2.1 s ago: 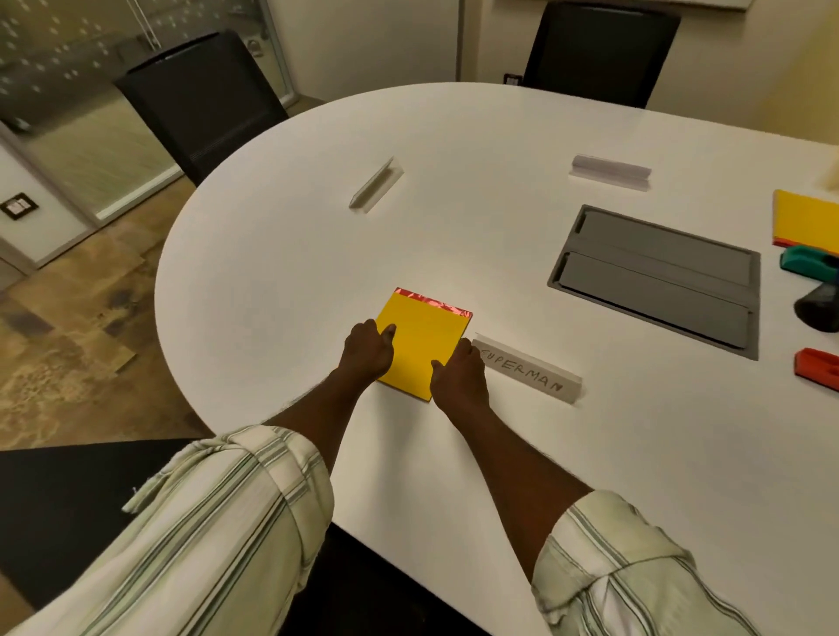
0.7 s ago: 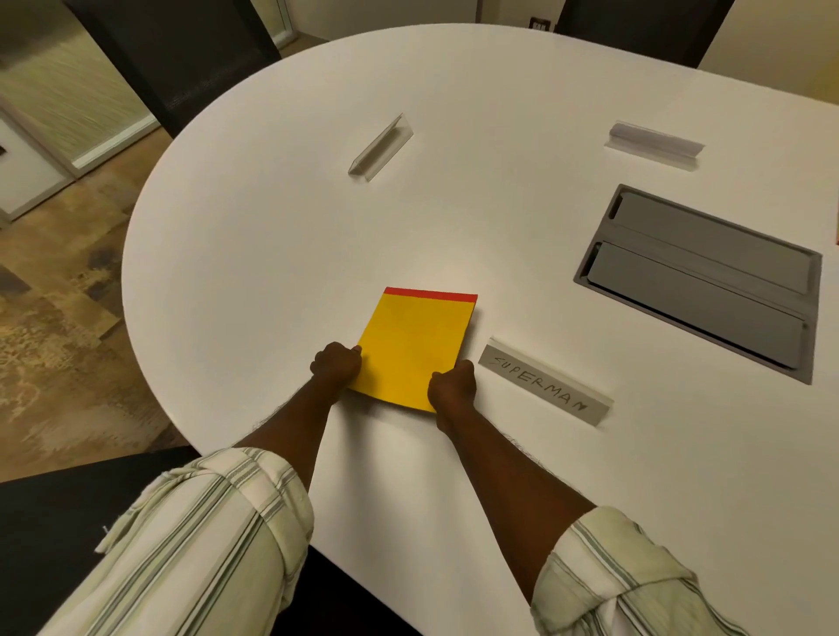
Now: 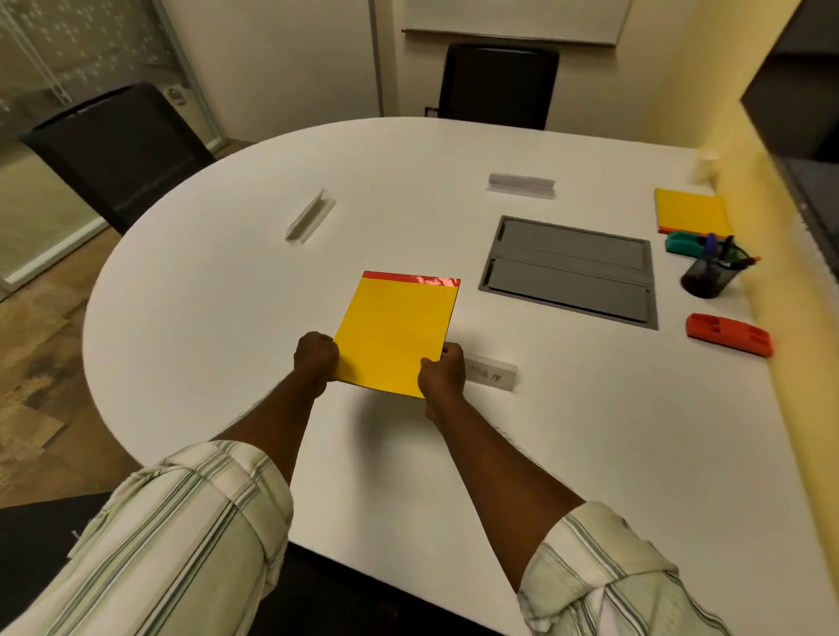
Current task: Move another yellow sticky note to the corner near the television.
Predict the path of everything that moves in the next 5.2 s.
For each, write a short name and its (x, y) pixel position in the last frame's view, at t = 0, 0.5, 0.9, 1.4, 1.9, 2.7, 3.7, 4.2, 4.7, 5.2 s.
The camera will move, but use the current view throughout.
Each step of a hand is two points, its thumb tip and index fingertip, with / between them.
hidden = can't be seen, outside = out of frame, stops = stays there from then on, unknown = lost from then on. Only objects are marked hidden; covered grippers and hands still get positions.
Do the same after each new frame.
yellow notepad with red binding: (396, 332) (515, 325) (615, 345) (680, 378) (711, 395) (721, 401) (737, 402) stops
left hand: (332, 348)/(330, 343) (455, 325)/(451, 316) (565, 344)/(559, 335) (633, 379)/(629, 370) (664, 397)/(659, 386) (687, 406)/(672, 395) (689, 404)/(696, 406) (687, 397)/(692, 403) (660, 410)/(643, 399) (644, 409)/(625, 398)
right hand: (431, 366)/(436, 352) (548, 374)/(558, 360) (663, 388)/(672, 377) (743, 418)/(740, 405) (771, 431)/(792, 422) (780, 430)/(803, 422) (686, 427)/(736, 420) (681, 424)/(739, 420) (685, 444)/(699, 416) (698, 438)/(703, 415)

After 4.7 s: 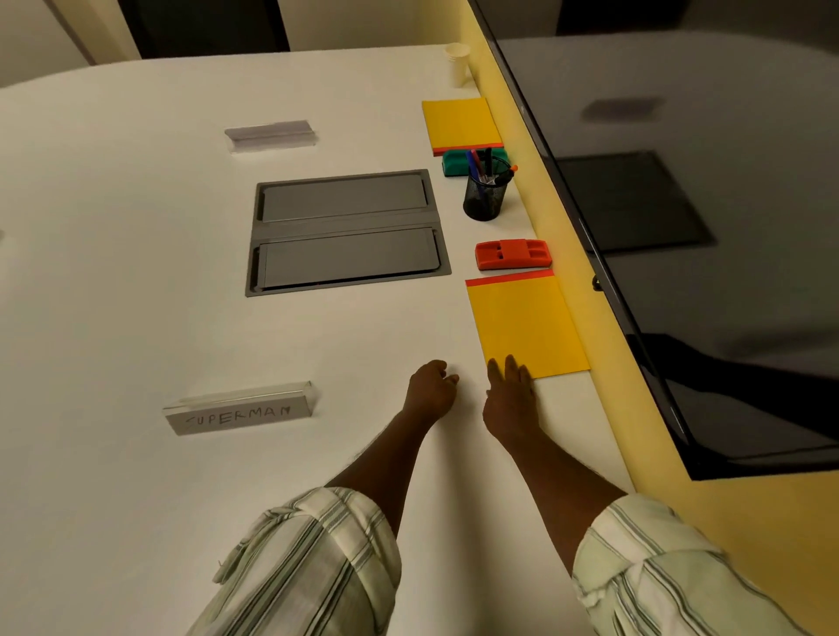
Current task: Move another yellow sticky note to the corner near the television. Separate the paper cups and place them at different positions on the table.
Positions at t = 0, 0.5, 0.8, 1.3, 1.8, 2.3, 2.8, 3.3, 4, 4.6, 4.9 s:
left hand: (455, 374)/(442, 364) (440, 380)/(425, 370) (452, 371)/(437, 361) (451, 369)/(435, 358) (446, 364)/(429, 354) (384, 389)/(381, 401) (200, 497)/(185, 491) outside unknown
right hand: (490, 393)/(496, 357) (499, 382)/(499, 355) (496, 388)/(495, 357) (498, 389)/(499, 358) (486, 392)/(495, 358) (422, 397)/(433, 386) (288, 480)/(305, 461) outside unknown

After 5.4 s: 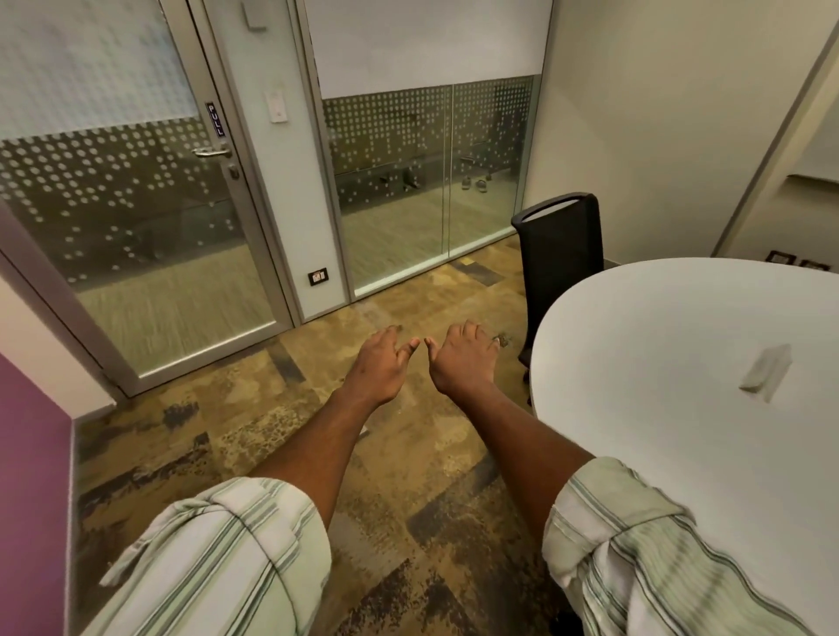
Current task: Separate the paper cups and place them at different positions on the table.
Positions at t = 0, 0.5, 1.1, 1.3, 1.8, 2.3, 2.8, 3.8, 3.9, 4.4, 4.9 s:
left hand: (416, 337)/(396, 324) (402, 264)/(383, 253) (419, 207)/(409, 202) (433, 198)/(424, 193) (470, 182)/(461, 176) (517, 161)/(518, 157) (581, 155)/(583, 152) (726, 153)/(740, 152) (743, 153)/(758, 153) outside outside
right hand: (431, 334)/(458, 325) (414, 267)/(436, 259) (427, 208)/(445, 206) (441, 202)/(457, 199) (476, 182)/(491, 181) (524, 169)/(541, 168) (589, 167)/(606, 168) (732, 165)/(751, 166) (747, 168)/(766, 170) outside outside

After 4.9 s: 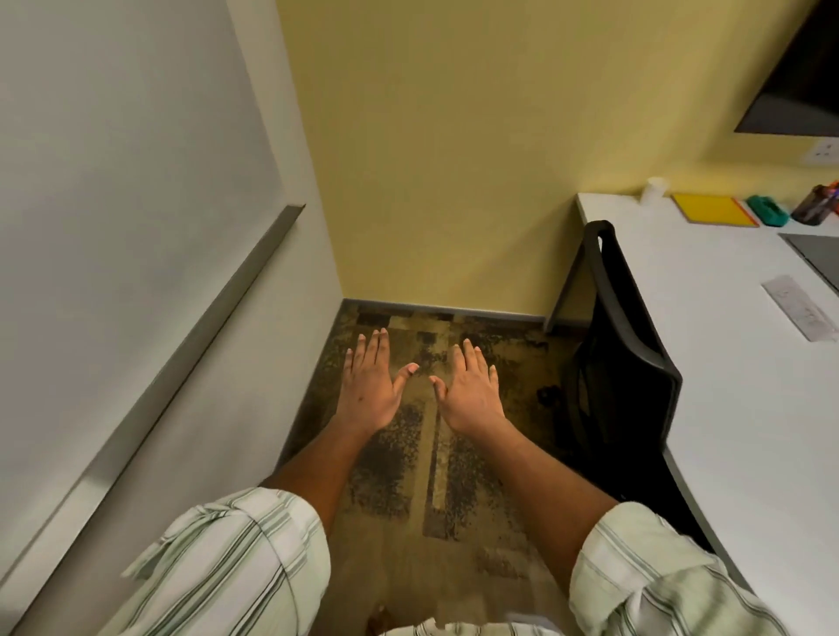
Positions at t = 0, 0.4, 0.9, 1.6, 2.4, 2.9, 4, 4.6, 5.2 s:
white paper cup: (654, 189) (654, 189) (654, 189) (654, 189) (654, 189) (654, 189) (661, 180) (645, 166) (616, 155)
white paper cup: (652, 195) (652, 195) (652, 195) (652, 195) (652, 195) (652, 195) (656, 186) (641, 172) (613, 162)
left hand: (410, 357)/(379, 323) (421, 279)/(399, 259) (462, 208)/(448, 197) (542, 160)/(539, 154) (620, 166)/(617, 164) (639, 185)/(640, 177) (653, 186)/(663, 176) (637, 174)/(650, 159) (605, 164)/(625, 149)
right hand: (430, 369)/(456, 338) (428, 324)/(455, 293) (475, 228)/(496, 206) (551, 179)/(580, 170) (621, 184)/(649, 183) (647, 188)/(677, 189) (652, 182)/(678, 181) (634, 168)/(658, 167) (600, 157)/(633, 155)

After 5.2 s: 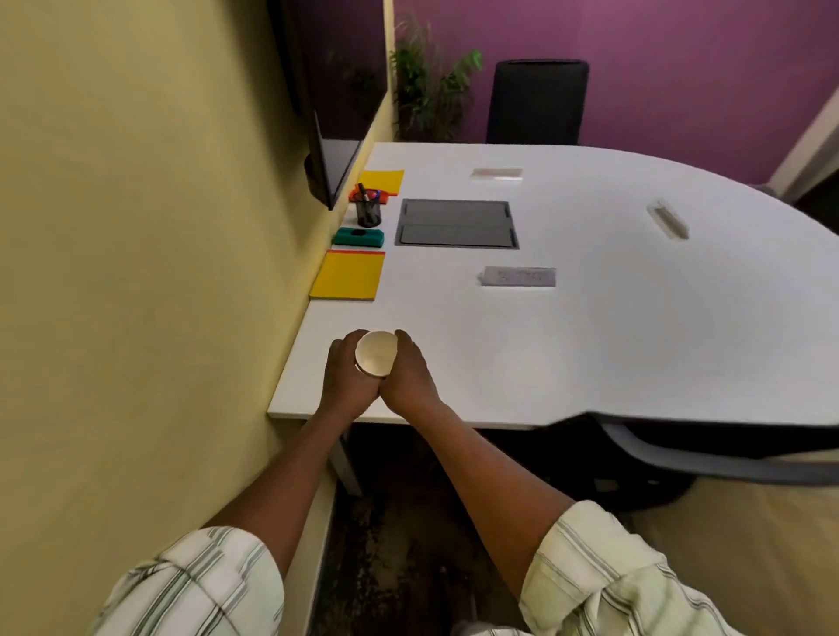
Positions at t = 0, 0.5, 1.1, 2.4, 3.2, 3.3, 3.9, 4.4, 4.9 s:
white paper cup: (376, 353) (510, 378) outside outside outside outside (766, 247) (695, 238) (642, 210)
white paper cup: (376, 361) (506, 387) outside outside outside outside (768, 253) (697, 244) (638, 269)
left hand: (391, 377)/(369, 336) (526, 418)/(508, 354) outside outside outside outside (794, 237)/(754, 233) (720, 231)/(688, 227) (666, 264)/(629, 261)
right hand: (376, 379)/(399, 331) (512, 411)/(549, 349) outside outside outside outside (785, 259)/(761, 225) (709, 246)/(689, 220) (653, 216)/(642, 200)

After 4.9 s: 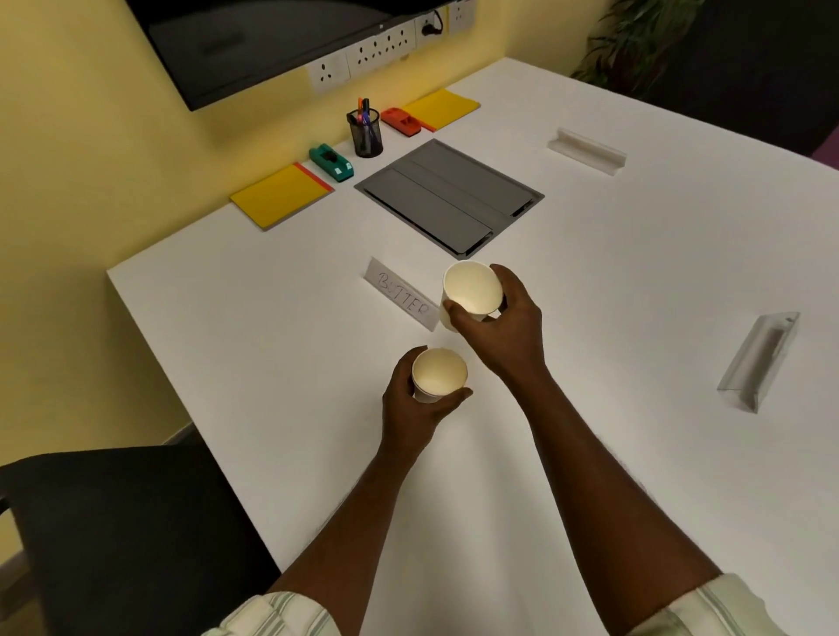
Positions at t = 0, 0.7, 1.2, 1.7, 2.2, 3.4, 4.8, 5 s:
white paper cup: (472, 291) (458, 317) (461, 326) (458, 329) (458, 329) (458, 329) hidden hidden
white paper cup: (439, 375) (421, 374) (414, 374) (419, 378) (451, 459) hidden hidden hidden
left hand: (469, 397)/(427, 353) (448, 394)/(408, 353) (441, 394)/(399, 354) (452, 400)/(405, 357) (491, 488)/(441, 428) unknown
right hand: (446, 309)/(480, 276) (434, 329)/(467, 307) (437, 336)/(470, 320) (460, 372)/(503, 326) (468, 489)/(479, 417) unknown

